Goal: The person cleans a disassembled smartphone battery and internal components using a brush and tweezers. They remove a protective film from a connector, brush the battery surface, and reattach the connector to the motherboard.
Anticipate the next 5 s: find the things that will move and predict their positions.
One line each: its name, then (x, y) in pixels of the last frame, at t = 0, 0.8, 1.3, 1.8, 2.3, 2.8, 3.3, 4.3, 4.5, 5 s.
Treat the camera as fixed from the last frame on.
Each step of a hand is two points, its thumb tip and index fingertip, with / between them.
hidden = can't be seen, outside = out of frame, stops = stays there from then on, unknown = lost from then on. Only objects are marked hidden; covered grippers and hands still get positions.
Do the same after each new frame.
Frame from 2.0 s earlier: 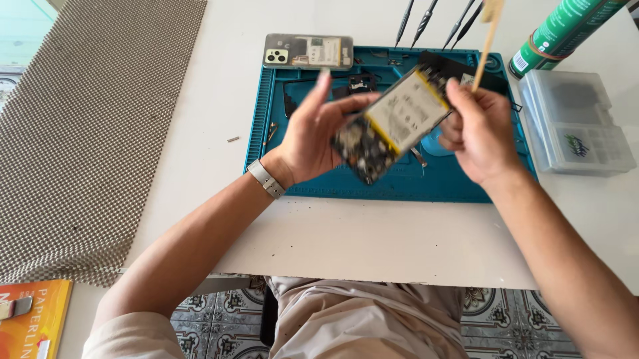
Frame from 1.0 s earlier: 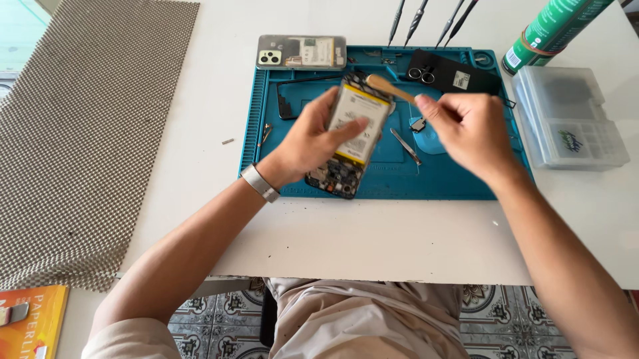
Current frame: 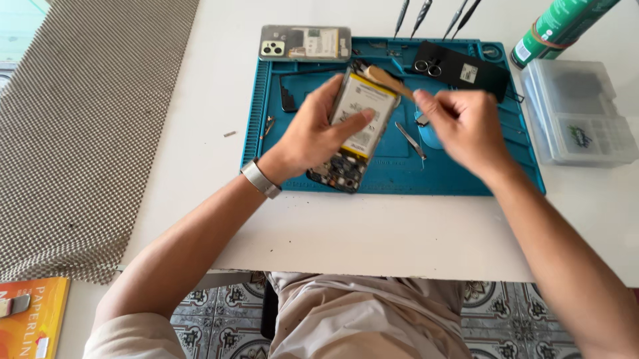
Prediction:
opened smartphone with exposed battery: (354, 128) (367, 147) (334, 131) (333, 142) (348, 147) (347, 142) (349, 143) (348, 144) stops
wooden toothbrush: (405, 92) (444, 91) (428, 74) (415, 118) (459, 98) (431, 104) (461, 97) stops
metal tweezers: (410, 141) (410, 141) (410, 141) (402, 131) (492, 153) hidden hidden (466, 112) stops
small black and silver phone module: (422, 120) (422, 120) (422, 120) (422, 120) (422, 120) (422, 120) (428, 119) (391, 147) stops
left hand: (371, 120)/(365, 104) (383, 156)/(392, 128) (356, 129)/(352, 112) (360, 168)/(339, 99) (354, 176)/(362, 108) (361, 170)/(373, 98) (365, 173)/(372, 109) (365, 172)/(375, 125) stops
right hand: (418, 99)/(432, 129) (428, 117)/(423, 134) (438, 79)/(447, 116) (407, 140)/(422, 139) (445, 112)/(470, 113) (418, 123)/(435, 104) (422, 131)/(426, 115) (394, 166)/(394, 140) (397, 166)/(397, 136) (400, 167)/(396, 152)

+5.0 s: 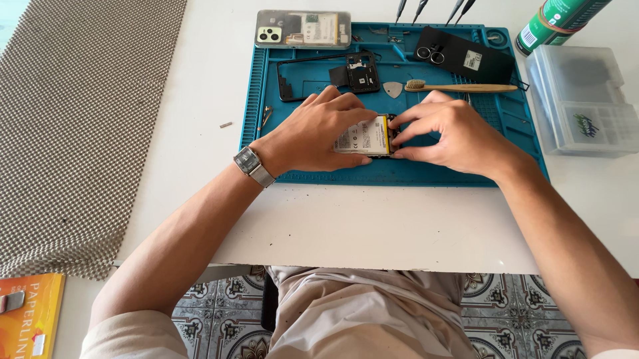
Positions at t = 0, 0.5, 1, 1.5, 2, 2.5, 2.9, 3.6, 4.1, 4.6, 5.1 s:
opened smartphone with exposed battery: (345, 137) (356, 140) (364, 130) (366, 136) (362, 135) (359, 136) (363, 135) (362, 139) (363, 140) (365, 139) (366, 134)
left hand: (366, 165)/(373, 118) (375, 171)/(391, 131) (386, 172)/(403, 144) (386, 166)/(398, 120) (385, 160)/(396, 131) (384, 161)/(395, 137) (385, 163)/(394, 136) (385, 164)/(388, 125) (384, 164)/(397, 132) (385, 164)/(397, 135) (387, 163)/(399, 153)
right hand: (402, 159)/(398, 144) (412, 148)/(407, 130) (426, 155)/(413, 146) (410, 156)/(404, 136) (411, 155)/(404, 142) (410, 167)/(404, 157) (417, 160)/(409, 150) (409, 165)/(401, 158) (416, 151)/(410, 143) (406, 160)/(404, 145) (418, 164)/(409, 155)

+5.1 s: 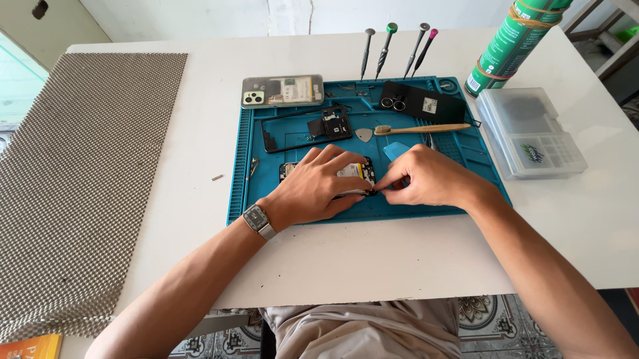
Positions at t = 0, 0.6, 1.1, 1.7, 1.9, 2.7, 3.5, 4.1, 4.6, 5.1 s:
left hand: (360, 200)/(370, 190) (360, 200)/(367, 188) (359, 199)/(367, 188) (357, 198)/(362, 189) (358, 197)/(362, 188) (360, 198)/(365, 184) (360, 197)/(360, 163) stops
right hand: (389, 198)/(380, 190) (379, 194)/(374, 184) (387, 200)/(378, 193) (384, 199)/(388, 199) (386, 200)/(390, 202) (375, 191)/(374, 177) (373, 189)/(373, 172) (372, 176)/(362, 163) (371, 176)/(362, 163) (368, 189)/(365, 172)

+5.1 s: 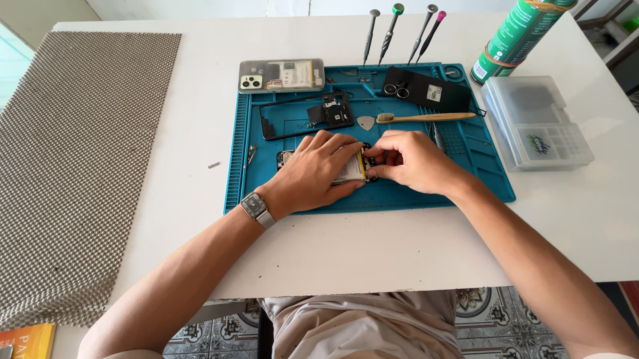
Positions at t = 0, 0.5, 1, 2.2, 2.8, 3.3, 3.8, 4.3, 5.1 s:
left hand: (360, 186)/(360, 146) (360, 185)/(360, 147) (358, 185)/(365, 158) (356, 182)/(364, 170) (358, 186)/(366, 155) (357, 183)/(368, 160) (359, 185)/(367, 145) (359, 184)/(367, 165) (361, 188)/(354, 164)
right hand: (369, 177)/(367, 159) (370, 175)/(367, 159) (373, 179)/(369, 169) (383, 192)/(384, 190) (389, 178)/(381, 175) (386, 173)/(383, 170) (379, 165)/(379, 163) (369, 179)/(378, 165) (369, 166)/(378, 168)

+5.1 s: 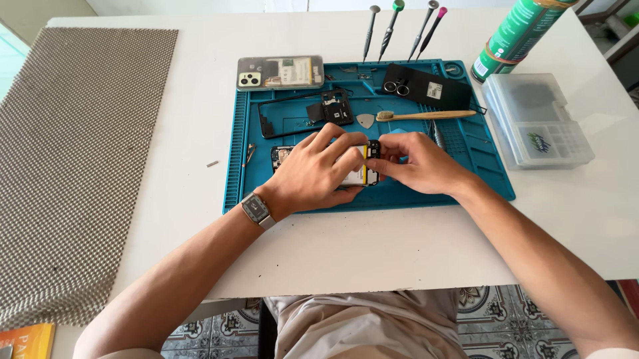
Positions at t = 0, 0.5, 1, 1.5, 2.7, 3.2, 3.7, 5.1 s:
opened smartphone with exposed battery: (337, 165) (337, 162) (333, 168) (333, 171) (322, 170) (322, 170) (320, 173) (317, 174)
left hand: (360, 188)/(353, 164) (359, 185)/(364, 160) (353, 191)/(363, 139) (355, 192)/(363, 156) (315, 209)/(303, 151) (310, 206)/(305, 152) (316, 191)/(308, 152) (314, 157)/(305, 151)
right hand: (368, 165)/(378, 168) (368, 178)/(377, 169) (420, 102)/(428, 115) (427, 130)/(440, 130) (428, 138)/(438, 139) (391, 132)/(406, 124) (341, 202)/(342, 151) (347, 158)/(347, 150)

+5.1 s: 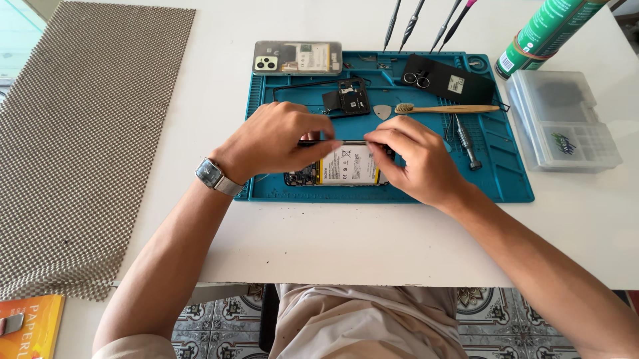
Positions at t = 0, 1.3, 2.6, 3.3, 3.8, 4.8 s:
left hand: (337, 146)/(327, 140) (336, 142)/(336, 138) (332, 132)/(326, 138) (320, 131)/(310, 142) (328, 138)/(317, 143) (319, 140)/(321, 138)
right hand: (370, 150)/(370, 141) (369, 156)/(364, 141) (373, 160)/(364, 149) (375, 160)/(365, 149) (372, 161)/(365, 150) (369, 165)/(363, 149)

